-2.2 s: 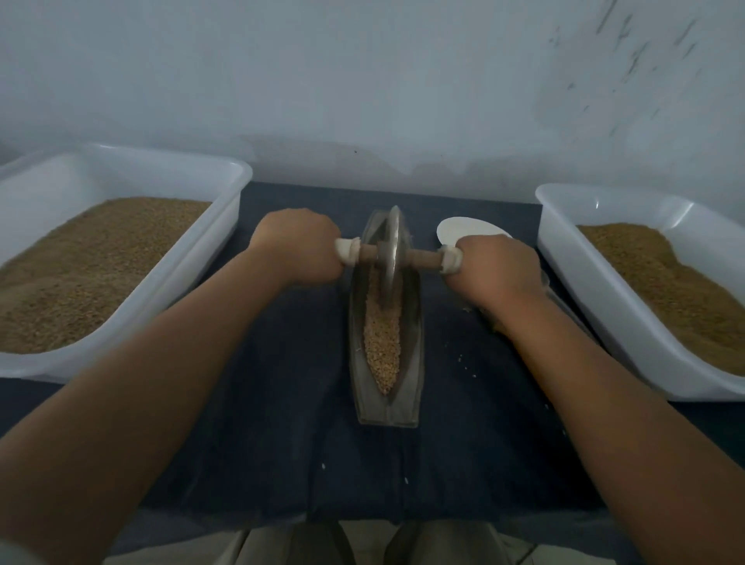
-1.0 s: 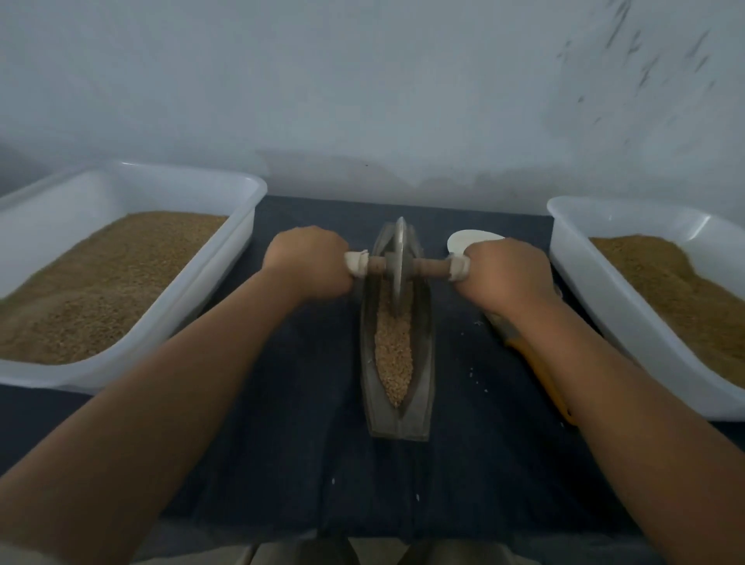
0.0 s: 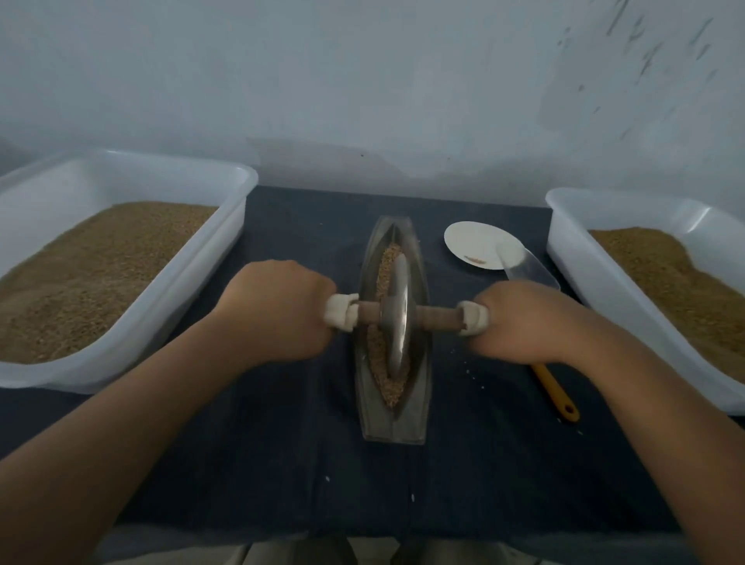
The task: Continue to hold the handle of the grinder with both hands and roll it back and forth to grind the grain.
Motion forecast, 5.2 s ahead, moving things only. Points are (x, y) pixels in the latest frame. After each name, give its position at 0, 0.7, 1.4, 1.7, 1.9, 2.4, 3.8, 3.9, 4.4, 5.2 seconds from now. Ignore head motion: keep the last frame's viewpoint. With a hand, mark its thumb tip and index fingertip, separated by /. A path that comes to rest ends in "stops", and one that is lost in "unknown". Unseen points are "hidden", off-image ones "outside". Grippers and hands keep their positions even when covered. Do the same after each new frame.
metal grinding wheel with wooden handle: (399, 315) (401, 320) (398, 296) (399, 274) (392, 317) (398, 300) (396, 310) (393, 283) (405, 312) (396, 263)
left hand: (328, 319)/(304, 318) (326, 325)/(302, 321) (336, 296)/(312, 297) (341, 279)/(321, 281) (322, 334)/(296, 331) (333, 299)/(309, 300) (327, 316)/(304, 316) (334, 288)/(315, 295) (329, 311)/(311, 309) (342, 268)/(320, 272)
right hand: (471, 337)/(479, 339) (472, 332)/(487, 339) (459, 306)/(479, 315) (462, 277)/(478, 284) (468, 321)/(493, 330) (462, 305)/(483, 320) (465, 316)/(487, 326) (458, 276)/(472, 281) (463, 324)/(485, 335) (455, 257)/(477, 270)

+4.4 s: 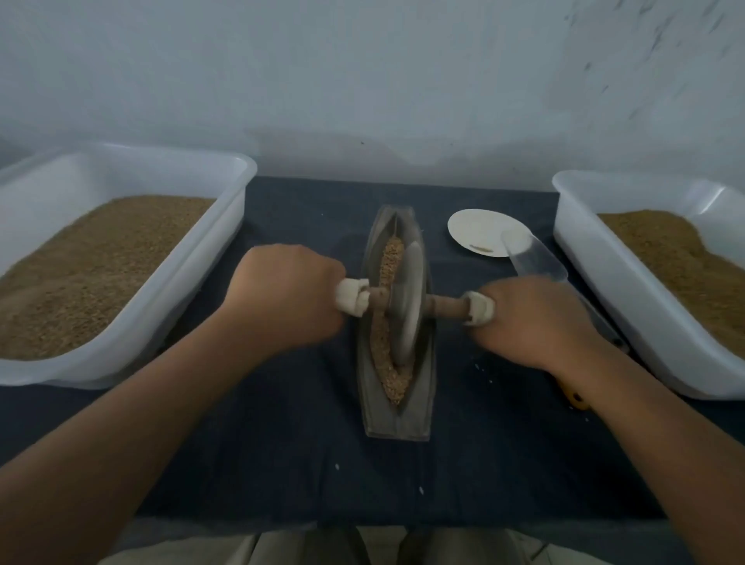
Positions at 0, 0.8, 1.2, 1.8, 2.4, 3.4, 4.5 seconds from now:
metal grinding wheel with wooden handle: (409, 302) (399, 252) (393, 314) (398, 313) (400, 306) (401, 248) (399, 256)
left hand: (332, 302)/(313, 301) (344, 258)/(322, 262) (322, 325)/(297, 325) (324, 325)/(298, 321) (323, 320)/(301, 313) (352, 248)/(326, 255) (346, 260)/(322, 262)
right hand: (469, 313)/(491, 323) (459, 245)/(482, 257) (465, 298)/(502, 317) (471, 313)/(497, 316) (469, 305)/(499, 312) (462, 240)/(483, 256) (458, 243)/(485, 264)

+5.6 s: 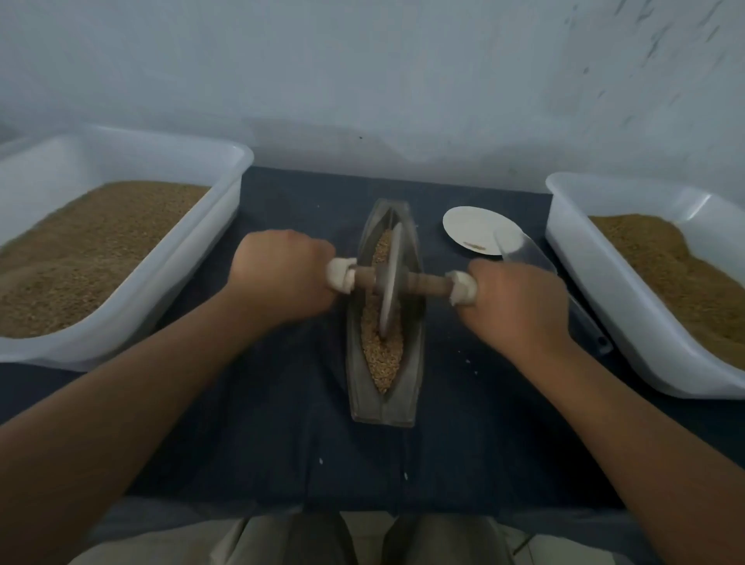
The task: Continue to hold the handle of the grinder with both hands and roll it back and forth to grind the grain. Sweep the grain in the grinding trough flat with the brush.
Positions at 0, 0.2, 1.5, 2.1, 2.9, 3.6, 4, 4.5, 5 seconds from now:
metal grinding wheel with wooden handle: (392, 281) (392, 244) (390, 249) (395, 255) (399, 302) (396, 283) (394, 276) (380, 287) (358, 259)
orange-handled brush: hidden hidden hidden hidden hidden hidden hidden (528, 341) (520, 322)
left hand: (331, 279)/(307, 278) (340, 248)/(319, 250) (340, 247)/(315, 255) (337, 253)/(317, 256) (314, 307)/(300, 296) (326, 281)/(307, 279) (332, 275)/(311, 275) (329, 297)/(301, 304) (323, 275)/(298, 300)
right hand: (456, 284)/(486, 298) (447, 233)/(472, 251) (450, 240)/(477, 259) (452, 251)/(477, 265) (463, 306)/(492, 320) (459, 289)/(484, 302) (455, 273)/(477, 292) (437, 298)/(442, 269) (522, 352)/(502, 335)

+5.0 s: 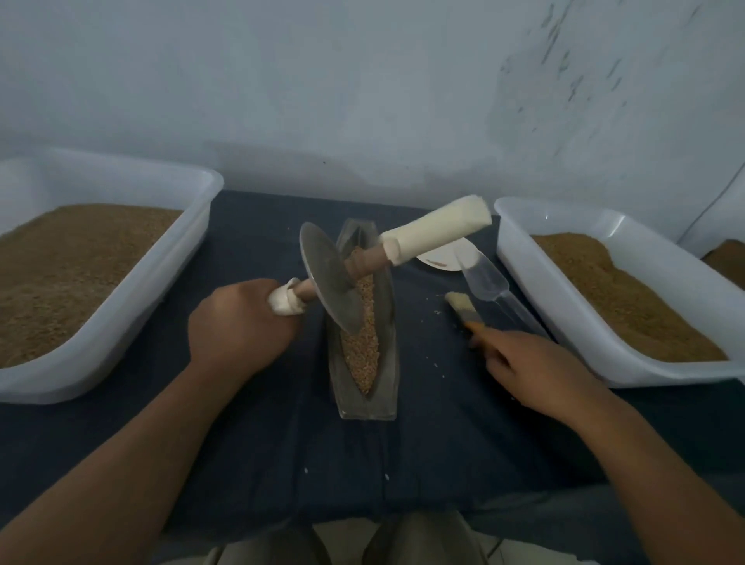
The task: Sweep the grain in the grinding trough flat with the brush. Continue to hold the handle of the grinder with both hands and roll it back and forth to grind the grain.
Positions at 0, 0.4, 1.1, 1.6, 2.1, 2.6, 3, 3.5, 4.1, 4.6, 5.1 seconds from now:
metal grinding wheel with wooden handle: (332, 277) (330, 276) (304, 251) (304, 251) (312, 253) (311, 251) (316, 253) (320, 254) (319, 255) (322, 259) (334, 278)
orange-handled brush: (480, 330) (486, 282) (398, 247) (398, 242) (435, 246) (401, 271) (398, 283) (389, 301) (419, 280) (475, 283) (492, 337)
left hand: (299, 294)/(274, 319) (300, 305)/(285, 319) (291, 293)/(282, 299) (288, 296)/(282, 302) (294, 293)/(287, 294) (290, 296)/(286, 295) (293, 294)/(287, 297) (295, 291)/(287, 300) (296, 294)/(291, 300) (293, 291)/(279, 314) (302, 294)/(279, 319)
right hand: (483, 357)/(465, 343) (474, 282)/(473, 290) (397, 231)/(408, 252) (392, 230)/(401, 248) (441, 200)/(428, 239) (403, 229)/(399, 266) (393, 238)/(393, 275) (379, 258)/(383, 291) (419, 242)/(413, 272) (484, 270)/(465, 274) (487, 380)/(480, 317)

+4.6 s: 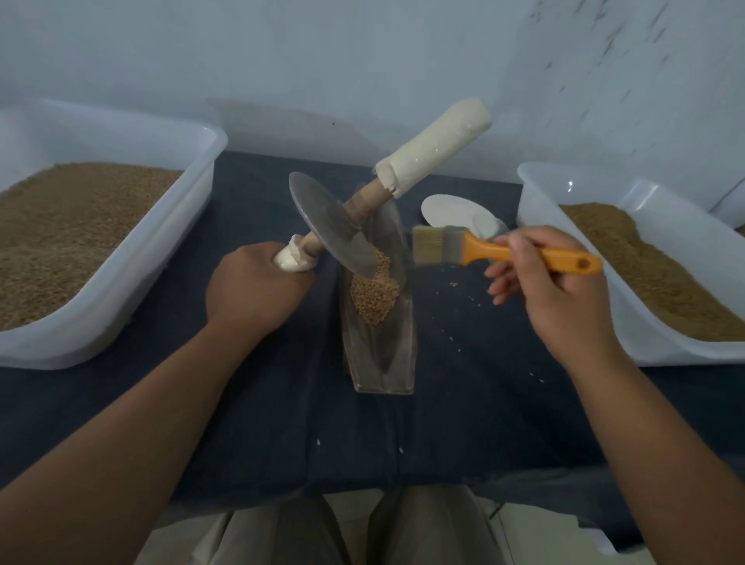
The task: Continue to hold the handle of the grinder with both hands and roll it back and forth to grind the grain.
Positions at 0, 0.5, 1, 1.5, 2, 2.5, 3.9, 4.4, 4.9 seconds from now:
metal grinding wheel with wooden handle: (335, 225) (347, 245) (376, 270) (375, 253) (383, 229) (377, 223) (373, 282) (381, 273) (380, 231)
orange-handled brush: (503, 252) (514, 311) hidden hidden hidden hidden hidden hidden hidden
left hand: (304, 258)/(289, 282) (313, 261)/(289, 287) (320, 270)/(293, 279) (320, 258)/(295, 263) (333, 229)/(309, 226) (326, 228)/(306, 228) (305, 291)/(281, 288) (313, 271)/(293, 271) (329, 233)/(309, 232)
right hand: (514, 237)/(491, 242) (508, 355)/(501, 290) (439, 278)/(465, 279) (435, 252)/(463, 262) (429, 231)/(448, 250) (436, 216)/(452, 236) (444, 281)/(468, 291) (438, 276)/(465, 289) (433, 226)/(453, 248)

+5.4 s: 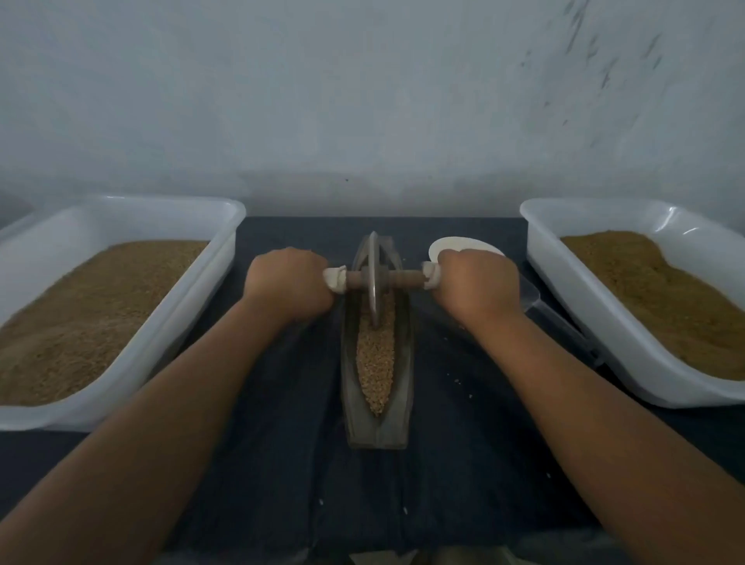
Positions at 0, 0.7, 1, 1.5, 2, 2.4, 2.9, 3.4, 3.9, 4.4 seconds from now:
metal grinding wheel with wooden handle: (374, 278) (377, 276) (379, 329) (380, 325) (379, 294) (378, 285) (379, 314) (386, 328) (380, 329) (382, 305)
left hand: (331, 285)/(312, 291) (337, 283)/(315, 286) (312, 341)/(291, 337) (317, 334)/(294, 332) (327, 302)/(307, 306) (328, 294)/(309, 297) (323, 316)/(300, 320) (314, 333)/(296, 332) (314, 340)/(293, 340) (323, 314)/(306, 315)
right hand: (436, 266)/(454, 283) (439, 267)/(456, 281) (446, 333)/(472, 339) (447, 320)/(472, 332) (443, 287)/(467, 298) (438, 273)/(461, 292) (443, 309)/(469, 322) (448, 334)/(474, 344) (449, 327)/(474, 335) (437, 298)/(465, 310)

